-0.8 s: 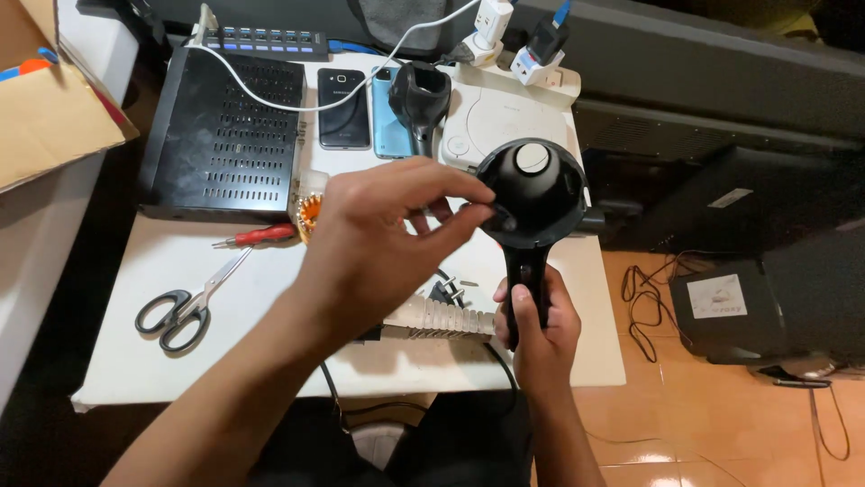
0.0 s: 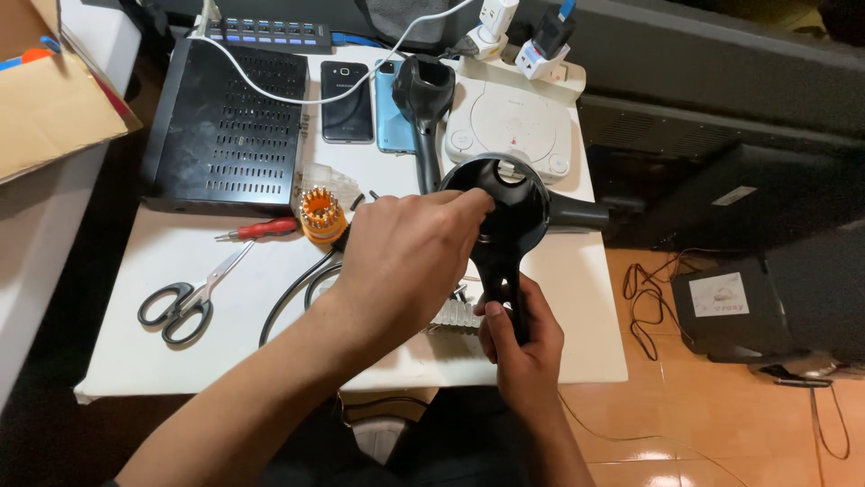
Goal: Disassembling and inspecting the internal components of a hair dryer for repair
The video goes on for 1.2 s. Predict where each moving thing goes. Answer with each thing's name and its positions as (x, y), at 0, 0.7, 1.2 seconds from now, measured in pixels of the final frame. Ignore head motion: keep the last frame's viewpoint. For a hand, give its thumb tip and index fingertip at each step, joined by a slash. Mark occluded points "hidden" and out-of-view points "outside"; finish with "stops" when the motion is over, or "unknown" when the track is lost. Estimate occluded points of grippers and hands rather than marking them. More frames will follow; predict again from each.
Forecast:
black hair dryer housing: (500, 230) (507, 221) (515, 220)
left hand: (470, 221)/(465, 227) (476, 211)/(485, 201) (494, 278)/(472, 269)

